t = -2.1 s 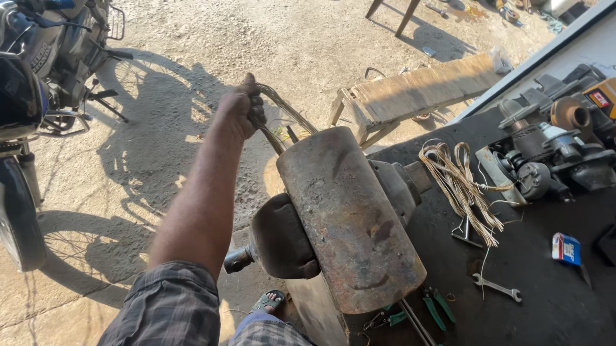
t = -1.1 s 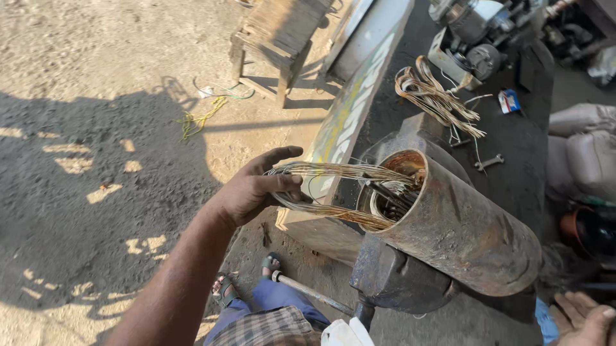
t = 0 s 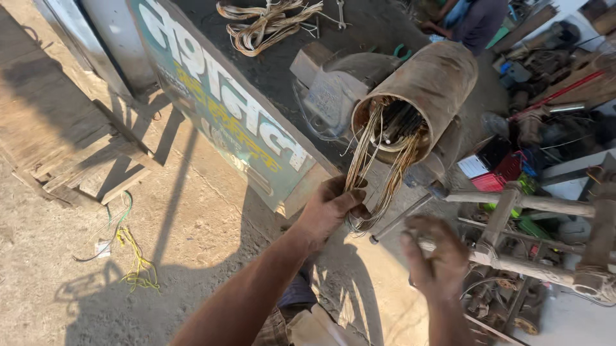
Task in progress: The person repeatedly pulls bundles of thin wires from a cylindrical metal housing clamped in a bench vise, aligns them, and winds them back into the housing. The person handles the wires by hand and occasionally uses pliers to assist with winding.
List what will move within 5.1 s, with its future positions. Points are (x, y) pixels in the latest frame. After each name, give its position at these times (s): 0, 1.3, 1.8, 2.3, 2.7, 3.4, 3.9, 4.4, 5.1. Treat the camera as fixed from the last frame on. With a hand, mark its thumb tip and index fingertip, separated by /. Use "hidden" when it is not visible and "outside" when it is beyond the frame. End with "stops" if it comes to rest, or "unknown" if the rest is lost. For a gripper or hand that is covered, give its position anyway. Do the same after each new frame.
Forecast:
U-shaped bundle of thin copper wires: (375, 183) (386, 244) (380, 225) (368, 211) (358, 209) (350, 199) (359, 198) (349, 196) (310, 241)
left hand: (361, 194)/(367, 187) (329, 211)/(345, 222) (317, 269)/(354, 262) (302, 172)/(324, 178) (366, 193)/(371, 198) (347, 182)/(357, 192) (291, 136)/(293, 137) (432, 163)/(434, 139) (437, 167)/(437, 150)
right hand: (405, 229)/(409, 218) (408, 244)/(422, 218) (398, 238)/(405, 223) (384, 224)/(389, 215) (357, 220)/(373, 203) (358, 216)/(348, 209) (329, 252)/(349, 247) (311, 207)/(317, 225) (240, 257)/(244, 284)

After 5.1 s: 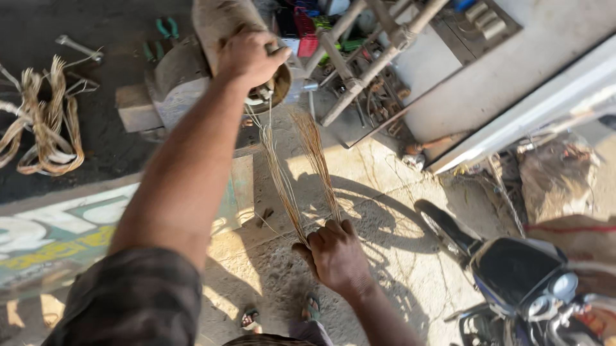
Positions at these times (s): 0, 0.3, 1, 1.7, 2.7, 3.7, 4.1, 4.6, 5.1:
U-shaped bundle of thin copper wires: (304, 183) (310, 219) (299, 247) (211, 262) (157, 254) (216, 261) (214, 259) (211, 251) (206, 248)
left hand: (289, 52)/(274, 44) (296, 155)/(290, 154) (321, 240)/(329, 238) (230, 270)/(241, 271) (185, 298)/(199, 291) (206, 269)/(209, 257) (200, 260)/(204, 253) (189, 258)/(197, 250) (181, 257)/(190, 252)
right hand: (292, 248)/(316, 253) (309, 292)/(332, 290) (321, 317)/(337, 315) (236, 342)/(242, 328) (163, 291)/(158, 283) (222, 277)/(220, 286) (218, 279)/(217, 284) (216, 272)/(214, 275) (217, 269)/(215, 271)

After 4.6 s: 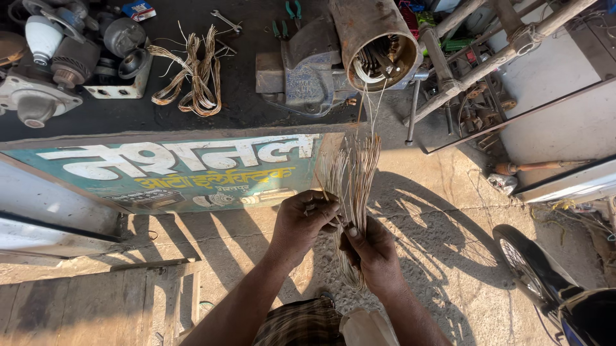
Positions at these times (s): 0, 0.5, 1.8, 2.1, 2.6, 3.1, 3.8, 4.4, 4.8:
left hand: (334, 206)/(336, 202) (329, 203)/(332, 201) (341, 190)/(344, 188) (325, 192)/(329, 192) (334, 191)/(335, 194) (339, 197)/(341, 197) (339, 196)/(338, 191) (342, 197)/(343, 197) (342, 193)/(346, 190)

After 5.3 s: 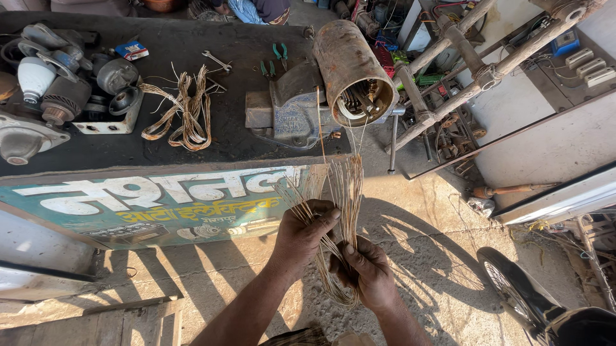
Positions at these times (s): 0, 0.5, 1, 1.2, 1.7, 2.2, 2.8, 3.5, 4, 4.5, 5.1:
left hand: (336, 214)/(339, 217) (338, 217)/(343, 209) (335, 217)/(338, 219) (331, 216)/(335, 218) (333, 223)/(334, 219) (343, 215)/(346, 213) (329, 216)/(333, 214) (336, 216)/(340, 215) (344, 214)/(349, 210) (343, 221)/(341, 212) (344, 228)/(326, 227)
right hand: (352, 245)/(334, 243) (355, 246)/(340, 250) (362, 245)/(347, 250) (359, 246)/(347, 249) (355, 243)/(346, 246) (350, 246)/(338, 242) (354, 243)/(337, 244) (356, 243)/(338, 240) (354, 247)/(337, 245) (357, 246)/(340, 253) (357, 245)/(341, 247)

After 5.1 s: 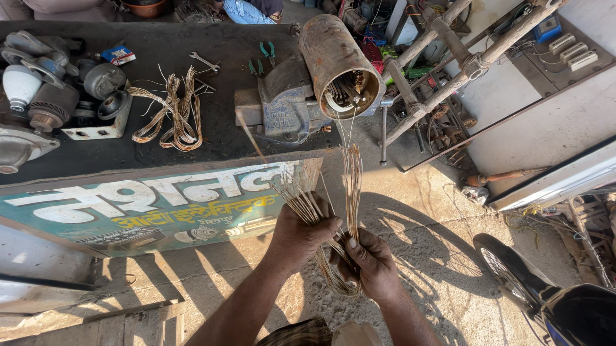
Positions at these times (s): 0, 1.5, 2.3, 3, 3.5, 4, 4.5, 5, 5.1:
U-shaped bundle of thin copper wires: (333, 223) (331, 227) (330, 230) (329, 230) stops
left hand: (339, 222)/(321, 223) (341, 219)/(342, 216) (332, 223)/(328, 217) (339, 217)/(331, 215) (338, 219)/(332, 216) (338, 220)/(333, 215) (339, 215)/(339, 212) (334, 214)/(332, 215) (334, 214)/(332, 215)

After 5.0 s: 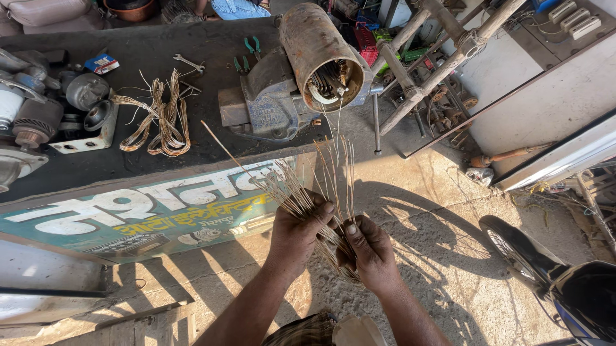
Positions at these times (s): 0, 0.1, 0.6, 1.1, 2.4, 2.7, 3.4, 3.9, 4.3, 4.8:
right hand: (351, 226)/(341, 236) (351, 226)/(342, 236) (351, 226)/(343, 237) (350, 228)/(341, 237) (347, 227)/(339, 237) (348, 227)/(339, 240) (349, 226)/(339, 236) (350, 225)/(339, 237) (346, 229)/(335, 237) (339, 236)/(330, 239)

